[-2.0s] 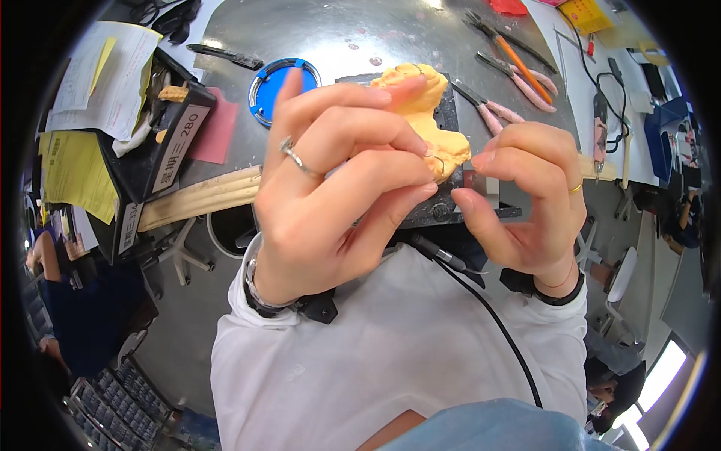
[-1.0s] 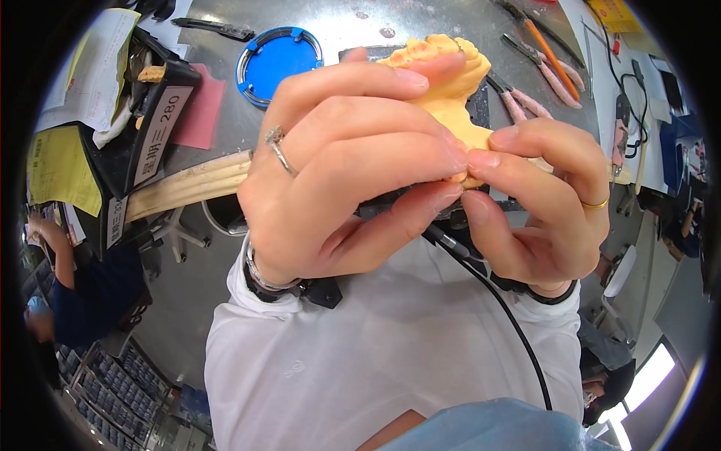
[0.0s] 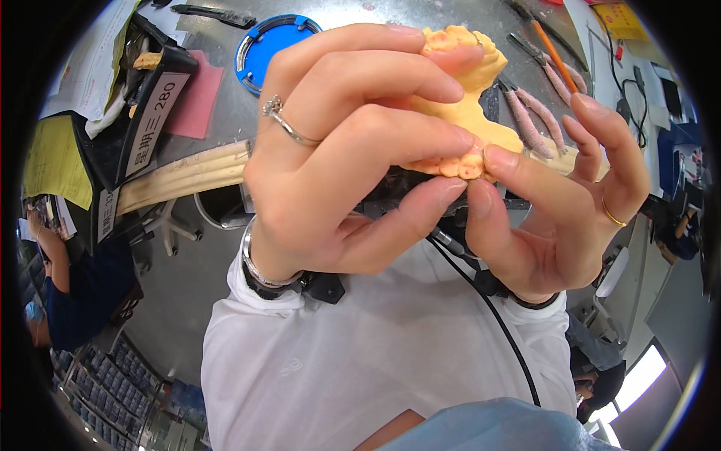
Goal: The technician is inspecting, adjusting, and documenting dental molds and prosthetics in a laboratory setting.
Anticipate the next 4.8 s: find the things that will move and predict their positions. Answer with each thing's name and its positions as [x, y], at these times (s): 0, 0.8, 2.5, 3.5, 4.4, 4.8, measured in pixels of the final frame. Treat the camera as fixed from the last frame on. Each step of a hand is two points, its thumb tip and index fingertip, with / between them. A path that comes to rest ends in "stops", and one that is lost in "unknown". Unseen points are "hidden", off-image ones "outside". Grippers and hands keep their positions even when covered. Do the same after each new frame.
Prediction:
yellow dental cast with pink denture: [456, 107] [454, 105] [448, 104] [433, 110] [404, 12] [418, 89]
left hand: [431, 170]/[446, 124] [433, 169]/[457, 122] [422, 170]/[442, 123] [413, 169]/[418, 10] [440, 106]/outside [436, 150]/[360, 7]
right hand: [492, 175]/[506, 166] [484, 167]/[493, 161] [499, 172]/[515, 148] [492, 187]/[538, 111] [583, 42]/[569, 25] unknown

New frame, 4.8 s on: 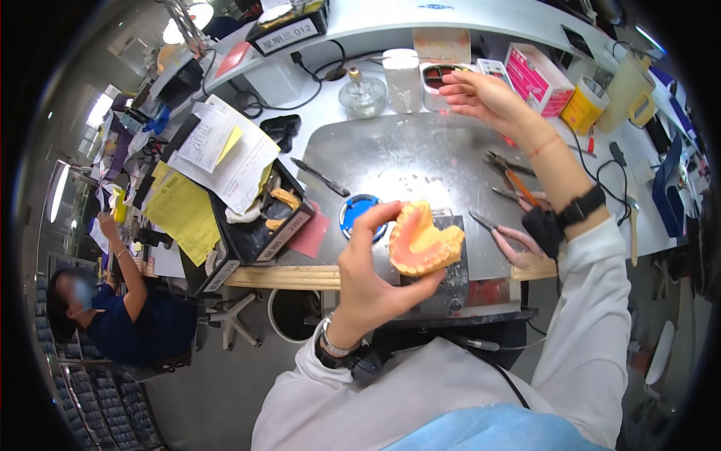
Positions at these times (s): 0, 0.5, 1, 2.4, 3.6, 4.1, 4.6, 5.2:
metal wax spoon: hidden [458, 44] [484, 78] [495, 88] [543, 256] [542, 259] [544, 259] [548, 258]
left hand: [435, 268]/[398, 207] [446, 275]/[409, 214] [441, 270]/[408, 218] [443, 267]/[401, 216] [439, 276]/[395, 208] stops
right hand: [453, 71]/[442, 81] [472, 38]/[462, 45] [492, 70]/[486, 77] [521, 80]/[511, 86] [614, 243]/[590, 241] [619, 240]/[594, 236] unknown

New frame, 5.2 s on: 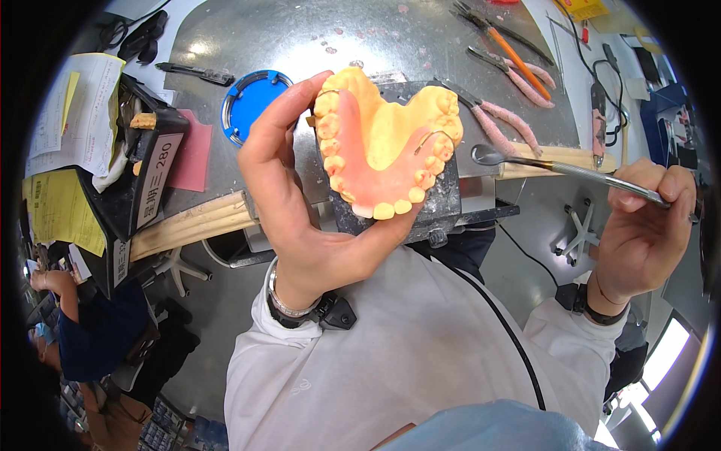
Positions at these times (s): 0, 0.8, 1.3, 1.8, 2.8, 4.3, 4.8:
yellow dental cast with pink denture: [383, 142] [386, 135] [389, 146] [393, 148] [320, 133] [243, 138] [197, 214]
metal wax spoon: [575, 171] outside outside hidden hidden hidden hidden
left hand: [410, 193]/[301, 79] [384, 188]/[329, 69] [394, 214]/[333, 72] [398, 211]/[346, 80] [295, 250]/[302, 42] [169, 164]/[229, 81] [155, 231]/[176, 168]

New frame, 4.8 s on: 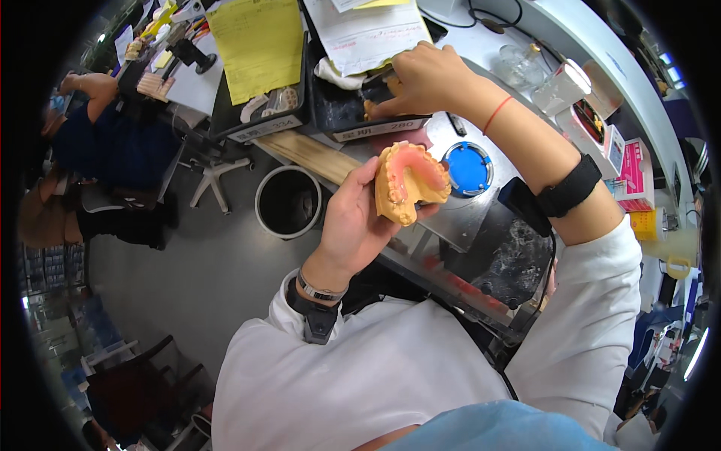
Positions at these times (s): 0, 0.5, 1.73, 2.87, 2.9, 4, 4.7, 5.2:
yellow dental cast with pink denture: [411, 183] [416, 198] [543, 243] [560, 245] [560, 246] [559, 246] [547, 234] [502, 200]
yellow horseshoe-shaped lower dental cast: [389, 96] [390, 92] [591, 290] [572, 270] [572, 270] [576, 272] [585, 286] [614, 235]
left hand: [372, 156]/[417, 145] [371, 165]/[425, 155] [527, 205]/[556, 203] [556, 228]/[563, 202] [557, 228]/[564, 202] [555, 258]/[564, 221] [532, 200]/[554, 204] [487, 177]/[505, 152]
right hand: [385, 110]/[406, 86] [387, 101]/[416, 87] [573, 322]/[600, 248] [543, 299]/[589, 244] [545, 300]/[589, 244] [581, 295]/[590, 248] [601, 294]/[603, 252] [616, 257]/[627, 202]

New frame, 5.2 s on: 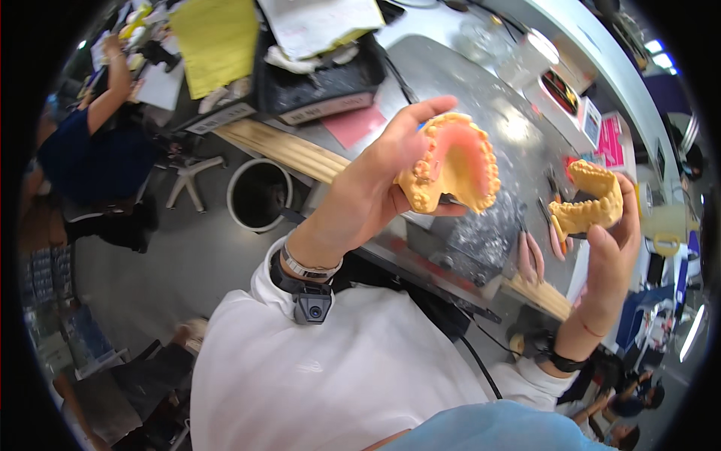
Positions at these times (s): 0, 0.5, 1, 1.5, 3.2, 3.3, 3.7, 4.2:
yellow dental cast with pink denture: [451, 163] [256, 53] [317, 45] [312, 49] [403, 87] [410, 90] [469, 103] [442, 103]
yellow horseshoe-shaped lower dental cast: [591, 201] [356, 46] [329, 88] [347, 78] [507, 166] [508, 174] [528, 201] [527, 169]
black tray labeled 280 with clipped papers: [321, 68] [321, 68] [321, 68] [321, 68] [455, 132] [458, 137] [492, 164] [483, 134]
left hand: [423, 135]/[456, 117] [281, 77]/[256, 29] [325, 66]/[313, 23] [320, 72]/[300, 26] [422, 380]/[464, 358] [422, 385]/[464, 366] [425, 376]/[441, 372] [363, 338]/[384, 330]
right hand: [595, 224]/[605, 167] [361, 67]/[373, 28] [330, 96]/[352, 68] [389, 88]/[408, 81] [552, 176]/[548, 162] [548, 176]/[544, 163] [551, 200]/[544, 190] [548, 190]/[541, 189]

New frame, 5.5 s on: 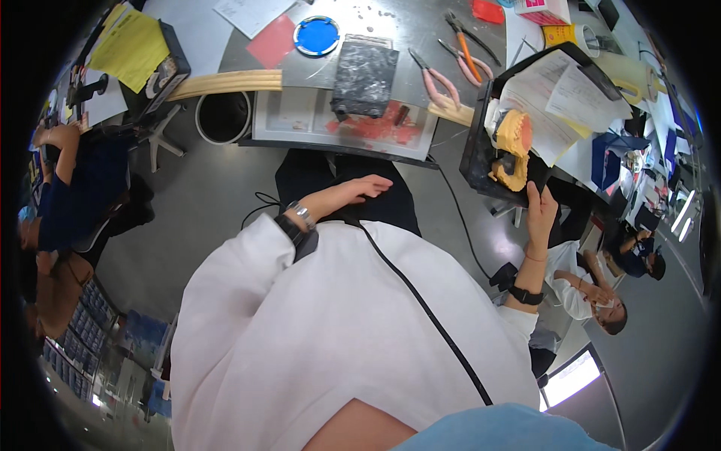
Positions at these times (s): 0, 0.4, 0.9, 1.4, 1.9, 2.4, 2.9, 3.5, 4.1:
yellow dental cast with pink denture: [514, 133] [517, 138] [504, 157] [448, 199] [393, 242] [400, 260] [391, 298] [416, 312] [427, 299]
yellow horseshoe-shaped lower dental cast: [511, 174] [513, 167] [498, 187] [425, 236] [372, 286] [379, 300] [369, 326] [384, 328] [393, 316]
black tray labeled 280 with clipped papers: [532, 138] [532, 139] [519, 157] [446, 212] [380, 264] [397, 277] [391, 303] [421, 315] [433, 301]
thin gray cable: hidden hidden [441, 144] [329, 189] [280, 215] [273, 217] [371, 226] [380, 215] [362, 164]
left hand: [376, 197]/[389, 184] [398, 167]/[392, 161] [351, 191]/[341, 178] [295, 211]/[306, 196] [255, 221]/[263, 204] [242, 221]/[247, 206] [351, 235]/[361, 230] [354, 214]/[353, 212] [362, 169]/[358, 170]
right hand: [529, 184]/[526, 183] [530, 176]/[529, 169] [516, 197]/[514, 200] [447, 246]/[448, 243] [399, 294]/[402, 291] [398, 310]/[398, 320] [383, 337]/[381, 338] [396, 343]/[393, 341] [402, 332]/[396, 331]

